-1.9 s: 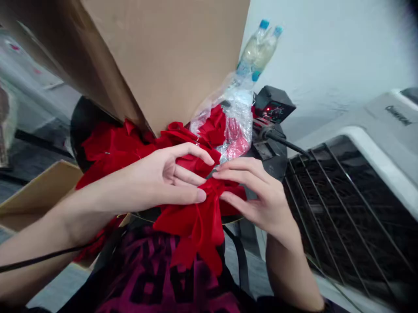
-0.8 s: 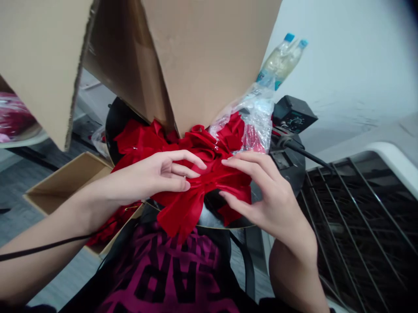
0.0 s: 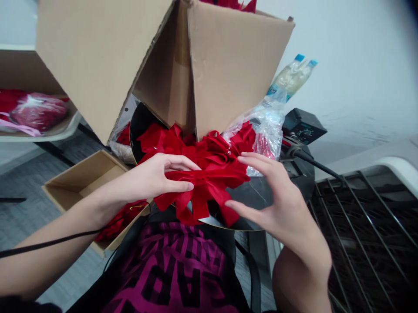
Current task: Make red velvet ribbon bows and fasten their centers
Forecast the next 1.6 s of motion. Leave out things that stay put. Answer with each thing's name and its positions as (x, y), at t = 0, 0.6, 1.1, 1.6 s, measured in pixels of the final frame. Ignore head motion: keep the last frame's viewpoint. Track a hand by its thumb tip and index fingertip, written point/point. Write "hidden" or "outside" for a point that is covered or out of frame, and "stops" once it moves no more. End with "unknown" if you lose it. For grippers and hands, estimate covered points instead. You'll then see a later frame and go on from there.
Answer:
red velvet bow: (202, 180) (253, 173) (238, 160) (238, 166)
left hand: (200, 186)/(202, 173) (220, 163)/(225, 136) (221, 161)/(217, 153) (221, 152)/(220, 145)
right hand: (226, 200)/(234, 159) (243, 186)/(240, 164) (310, 156)/(274, 145) (271, 152)/(270, 152)

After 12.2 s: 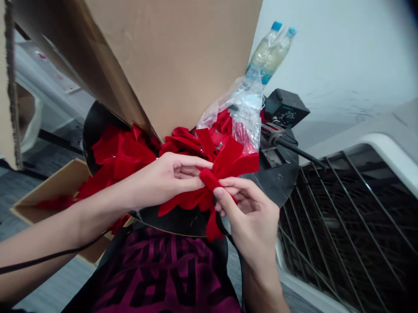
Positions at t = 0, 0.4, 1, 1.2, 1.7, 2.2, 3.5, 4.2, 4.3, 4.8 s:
red velvet bow: (210, 178) (213, 178) (214, 179) (216, 179) (217, 179) (221, 177) (214, 194) (209, 194) (206, 194) (203, 180)
short red velvet strip: (212, 183) (214, 181) (216, 181) (218, 182) (219, 183) (223, 181) (214, 196) (215, 189) (213, 188) hidden
left hand: (212, 185)/(221, 174) (219, 185)/(204, 181) (214, 183)/(211, 174) (215, 185)/(214, 177) (217, 181)/(213, 175) (218, 178)/(217, 169) (212, 201)/(203, 176) (211, 197)/(205, 206) (210, 203)/(203, 200) (206, 187)/(195, 181)
right hand: (216, 187)/(218, 183) (214, 185)/(223, 184) (218, 186)/(222, 187) (219, 185)/(225, 189) (221, 190)/(228, 196) (223, 188)/(229, 195) unknown

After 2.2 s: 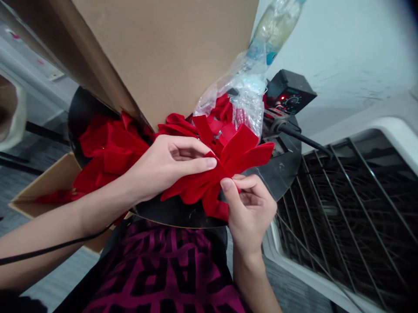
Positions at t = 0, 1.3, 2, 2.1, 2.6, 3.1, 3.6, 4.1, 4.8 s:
red velvet bow: (219, 167) (212, 186) (207, 186) (203, 187) (200, 171) (195, 178) (190, 168) (191, 178) (191, 174)
short red velvet strip: (222, 172) (212, 188) (213, 180) (211, 180) hidden hidden hidden hidden hidden
left hand: (217, 169)/(216, 159) (210, 194)/(200, 167) (208, 189)/(202, 200) (208, 196)/(200, 193) (204, 179)/(191, 173) (197, 190)/(188, 175) (192, 171)/(191, 172) (196, 187)/(187, 166) (192, 188)/(192, 158)

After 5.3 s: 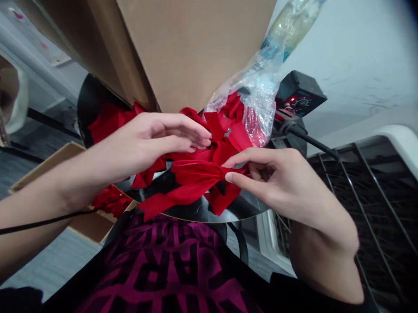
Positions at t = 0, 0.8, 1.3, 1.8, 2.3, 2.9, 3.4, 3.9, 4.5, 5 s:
red velvet bow: (221, 173) (223, 160) (215, 142) (221, 136) (224, 144) (228, 150) (220, 145) (220, 147) stops
black soldering iron: (307, 138) (307, 138) (307, 138) (307, 138) (307, 138) (310, 140) (347, 152) (276, 176) (271, 171) (266, 171)
left hand: (200, 149)/(213, 144) (224, 159)/(219, 154) (215, 147)/(204, 140) (219, 134)/(211, 130) (223, 147)/(214, 135) (224, 150)/(232, 145) (217, 145)/(224, 138) (214, 149)/(222, 143) stops
right hand: (228, 174)/(225, 171) (232, 177)/(237, 170) (244, 172)/(243, 162) (214, 164)/(209, 164) (244, 171)/(237, 174) (296, 137)/(302, 135) (316, 132)/(303, 138) (256, 169)/(256, 171) (249, 166)/(253, 160) (246, 165)/(248, 162)

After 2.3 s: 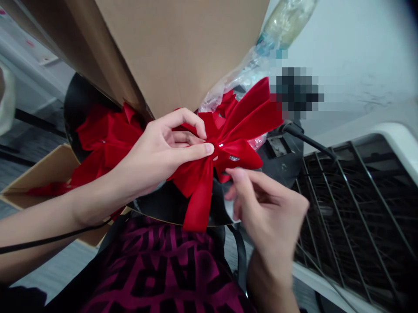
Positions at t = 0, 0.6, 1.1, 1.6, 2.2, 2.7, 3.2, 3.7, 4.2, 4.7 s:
black soldering iron: (306, 138) (308, 140) (345, 152) (271, 179) (267, 174) (261, 174) (262, 173) (260, 177) (257, 180) (255, 178)
left hand: (217, 151)/(206, 138) (218, 153)/(226, 148) (211, 147)/(219, 140) (209, 151)/(218, 145) stops
right hand: (239, 175)/(232, 179) (293, 136)/(299, 134) (314, 131)/(300, 138) (252, 172)/(252, 174) (245, 169)/(248, 163) (241, 168)/(243, 165) (238, 166)/(244, 165) (235, 169)/(243, 168) (235, 170)/(236, 175) (232, 167)/(236, 180)

